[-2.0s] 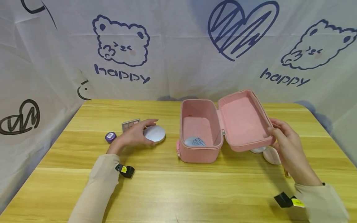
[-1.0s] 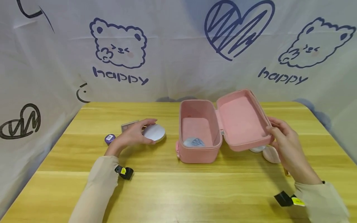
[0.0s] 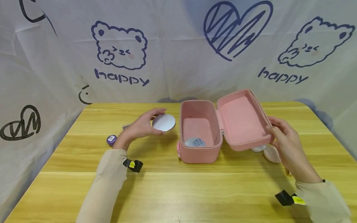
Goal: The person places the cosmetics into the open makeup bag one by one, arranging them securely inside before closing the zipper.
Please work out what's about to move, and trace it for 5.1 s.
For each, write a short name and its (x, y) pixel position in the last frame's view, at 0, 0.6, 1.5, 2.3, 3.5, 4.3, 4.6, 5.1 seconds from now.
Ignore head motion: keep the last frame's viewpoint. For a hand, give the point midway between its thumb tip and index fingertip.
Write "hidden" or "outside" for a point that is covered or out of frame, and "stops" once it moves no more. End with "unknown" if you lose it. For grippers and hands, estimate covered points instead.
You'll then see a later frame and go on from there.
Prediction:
round white compact: (164, 123) (167, 120) (185, 118) (195, 126) (195, 131) (195, 141) stops
left hand: (165, 121) (168, 120) (185, 118) (195, 125) (195, 131) (194, 123) (192, 123) (184, 119)

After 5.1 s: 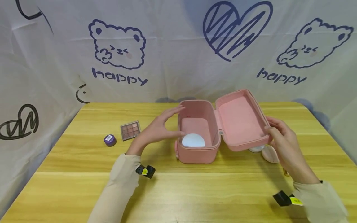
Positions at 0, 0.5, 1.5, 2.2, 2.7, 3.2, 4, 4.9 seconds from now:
left hand: (182, 120) (170, 116) (144, 116) (141, 116) (139, 121) (134, 123) stops

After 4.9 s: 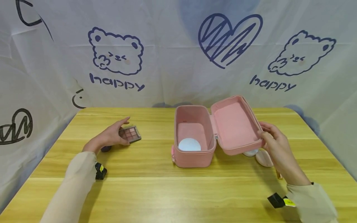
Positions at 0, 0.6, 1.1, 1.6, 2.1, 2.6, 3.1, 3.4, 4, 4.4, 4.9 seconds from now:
eyeshadow palette: (131, 134) (133, 132) (138, 130) (141, 129) (145, 127) (149, 127) (154, 126) (158, 122) (171, 120) (182, 117) (189, 124)
left hand: (131, 129) (134, 125) (137, 125) (142, 125) (145, 123) (149, 122) (154, 122) (158, 120) (170, 117) (179, 115) (187, 120)

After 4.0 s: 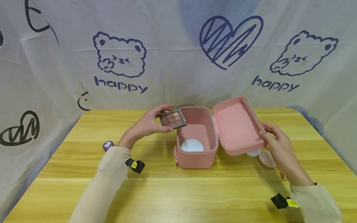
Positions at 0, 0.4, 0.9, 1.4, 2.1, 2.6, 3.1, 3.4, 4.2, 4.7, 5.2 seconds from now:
eyeshadow palette: (173, 120) (184, 117) (190, 123) (195, 131) (194, 136) (195, 145) stops
left hand: (172, 117) (181, 116) (189, 121) (193, 129) (193, 135) (192, 130) (187, 125) (186, 124) (180, 127) (174, 130) (165, 131)

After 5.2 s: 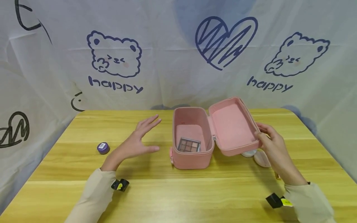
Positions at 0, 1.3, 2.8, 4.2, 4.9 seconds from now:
small purple jar: (103, 148) (103, 148) (103, 148) (104, 146) (108, 136)
left hand: (160, 131) (112, 115) (98, 129) (108, 140) (111, 130)

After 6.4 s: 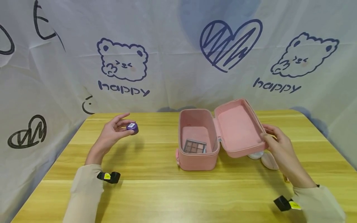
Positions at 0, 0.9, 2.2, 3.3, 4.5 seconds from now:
small purple jar: (132, 128) (152, 127) (170, 123) (186, 128) (191, 141)
left hand: (133, 121) (153, 122) (171, 119) (187, 125) (191, 136)

